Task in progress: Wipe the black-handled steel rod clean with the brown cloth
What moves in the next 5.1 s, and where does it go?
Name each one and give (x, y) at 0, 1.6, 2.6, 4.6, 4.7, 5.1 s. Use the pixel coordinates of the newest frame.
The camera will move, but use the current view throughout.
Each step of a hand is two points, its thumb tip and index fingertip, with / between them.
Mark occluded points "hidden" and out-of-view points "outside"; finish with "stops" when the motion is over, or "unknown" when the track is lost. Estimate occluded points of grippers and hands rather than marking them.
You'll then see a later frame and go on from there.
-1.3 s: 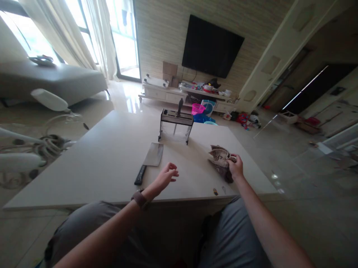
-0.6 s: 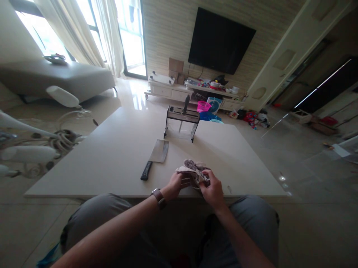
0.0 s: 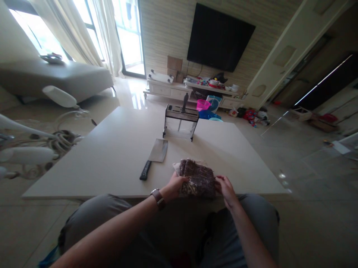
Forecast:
brown and cream cloth: (196, 178) (223, 160) (223, 160) (223, 160) (223, 160) (218, 158)
black-handled steel honing rod: (182, 112) (182, 112) hidden (181, 148) (185, 154) (177, 153)
left hand: (190, 181)/(187, 168) (190, 175)/(189, 175) (187, 173)/(189, 172) unknown
right hand: (217, 176)/(217, 176) (235, 149)/(237, 148) unknown

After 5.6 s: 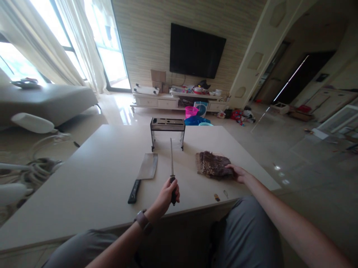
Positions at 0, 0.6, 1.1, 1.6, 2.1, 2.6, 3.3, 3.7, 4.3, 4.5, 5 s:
brown and cream cloth: (214, 165) (186, 171) (189, 168) (184, 159) (190, 150) (192, 144) (212, 140) (193, 148) (189, 151) stops
black-handled steel honing rod: (172, 170) (183, 171) (183, 165) (188, 164) (197, 158) (194, 153) (190, 154) (180, 145) (188, 151) (191, 153) (192, 154)
left hand: (179, 179)/(175, 185) (185, 186)/(182, 189) (184, 188)/(183, 190) (185, 182)/(183, 185) (191, 177)/(186, 180) (187, 170)/(180, 178) (184, 166)/(176, 173) (178, 161)/(169, 167) (185, 168)/(178, 174) (185, 171)/(182, 176) (188, 171)/(182, 176)
right hand: (225, 168)/(225, 168) (191, 172)/(189, 168) (189, 171)/(186, 166) (186, 158)/(186, 154) (195, 147)/(192, 146) (194, 145)/(195, 140) (215, 135)/(213, 133) (191, 148)/(192, 145) (188, 158)/(189, 151) (188, 161)/(188, 153) (189, 155)/(190, 149)

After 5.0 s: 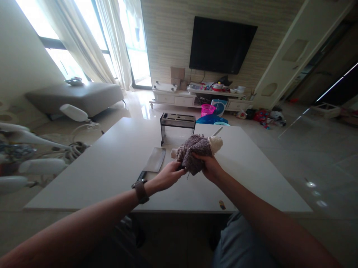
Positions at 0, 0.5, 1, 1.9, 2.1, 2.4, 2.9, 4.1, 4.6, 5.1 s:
brown and cream cloth: (196, 152) (203, 148) (194, 153) (228, 138) (220, 141) (196, 151) (196, 151) (202, 147) (194, 153) (211, 142)
black-handled steel honing rod: (195, 153) (196, 154) (194, 156) (198, 161) (194, 159) (191, 154) (192, 155) (188, 153) (191, 157) (194, 159)
left hand: (189, 171)/(184, 175) (187, 172)/(179, 177) (187, 174)/(180, 178) (189, 173)/(182, 178) (187, 172)/(180, 177) (184, 168)/(179, 175) (186, 169)/(181, 175) (183, 166)/(178, 172) (185, 171)/(180, 177) (187, 170)/(181, 176)
right hand: (192, 154)/(196, 148) (198, 150)/(199, 147) (189, 156)/(192, 149) (224, 133)/(222, 133) (218, 135)/(215, 134) (193, 152)/(194, 148) (193, 152)/(194, 147) (200, 147)/(199, 144) (190, 157)/(192, 150) (207, 143)/(208, 139)

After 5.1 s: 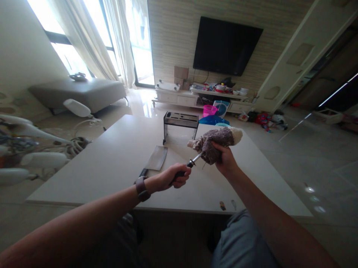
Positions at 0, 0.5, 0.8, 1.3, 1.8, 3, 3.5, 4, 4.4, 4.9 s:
brown and cream cloth: (214, 142) (235, 140) (220, 142) (198, 154) (213, 144) (195, 155) (208, 146) (220, 143) (207, 146) (198, 152)
left hand: (189, 169)/(184, 174) (189, 174)/(181, 177) (187, 173)/(179, 175) (189, 180)/(184, 178) (190, 178)/(186, 178) (187, 176)/(185, 175) (189, 176)/(185, 177) (191, 178)/(186, 180) (190, 172)/(182, 174) (191, 174)/(187, 175)
right hand: (210, 143)/(211, 138) (229, 135)/(230, 133) (215, 138)/(215, 136) (191, 157)/(194, 152) (208, 143)/(208, 140) (190, 157)/(191, 152) (203, 145)/(204, 142) (216, 140)/(216, 139) (204, 145)/(203, 143) (193, 155)/(195, 149)

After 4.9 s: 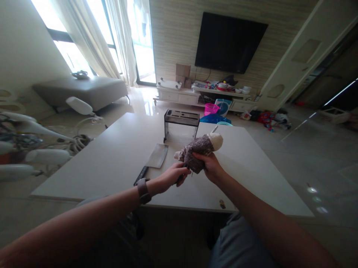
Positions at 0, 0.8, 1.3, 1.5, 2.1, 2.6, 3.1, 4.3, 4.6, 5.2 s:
brown and cream cloth: (198, 150) (228, 138) (233, 139) (222, 140) (198, 151) (215, 142) (230, 138) (197, 151) (206, 145) (231, 139)
black-handled steel honing rod: (195, 154) (200, 160) (200, 160) (196, 158) (195, 154) (198, 157) (199, 159) (194, 154) (194, 156) (198, 160)
left hand: (191, 172)/(187, 173) (195, 179)/(189, 179) (194, 178)/(188, 178) (192, 175)/(186, 176) (191, 174)/(187, 174) (194, 176)/(188, 176) (194, 171)/(188, 175) (190, 173)/(187, 173) (190, 174)/(186, 175) (191, 177)/(184, 179)
right hand: (193, 153)/(195, 147) (223, 135)/(224, 133) (228, 134)/(227, 132) (216, 137)/(215, 135) (192, 155)/(194, 148) (210, 140)/(210, 138) (226, 135)/(225, 134) (192, 153)/(195, 147) (201, 145)/(202, 142) (225, 136)/(229, 133)

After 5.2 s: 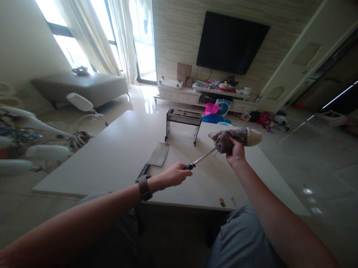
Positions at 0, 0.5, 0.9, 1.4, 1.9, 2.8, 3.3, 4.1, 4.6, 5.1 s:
brown and cream cloth: (233, 138) (212, 143) (200, 152) (222, 141) (227, 139) (197, 152) (203, 148) (227, 139) (232, 139) (211, 143)
black-handled steel honing rod: (201, 159) (195, 148) (196, 152) (201, 156) (195, 160) (194, 157) (198, 153) (197, 160) (198, 160) (192, 149)
left hand: (194, 175)/(187, 176) (191, 166)/(184, 169) (192, 170)/(188, 173) (195, 173)/(188, 175) (188, 177)/(180, 179) (188, 167)/(187, 174) (191, 173)/(188, 173) (188, 177)/(183, 180) (191, 176)/(184, 178) (187, 167)/(180, 172)
right hand: (227, 136)/(230, 133) (208, 141)/(208, 139) (193, 154)/(196, 149) (220, 138)/(219, 136) (226, 135)/(224, 135) (193, 155)/(193, 151) (198, 148)/(200, 144) (223, 137)/(223, 135) (231, 135)/(230, 133) (210, 142)/(209, 139)

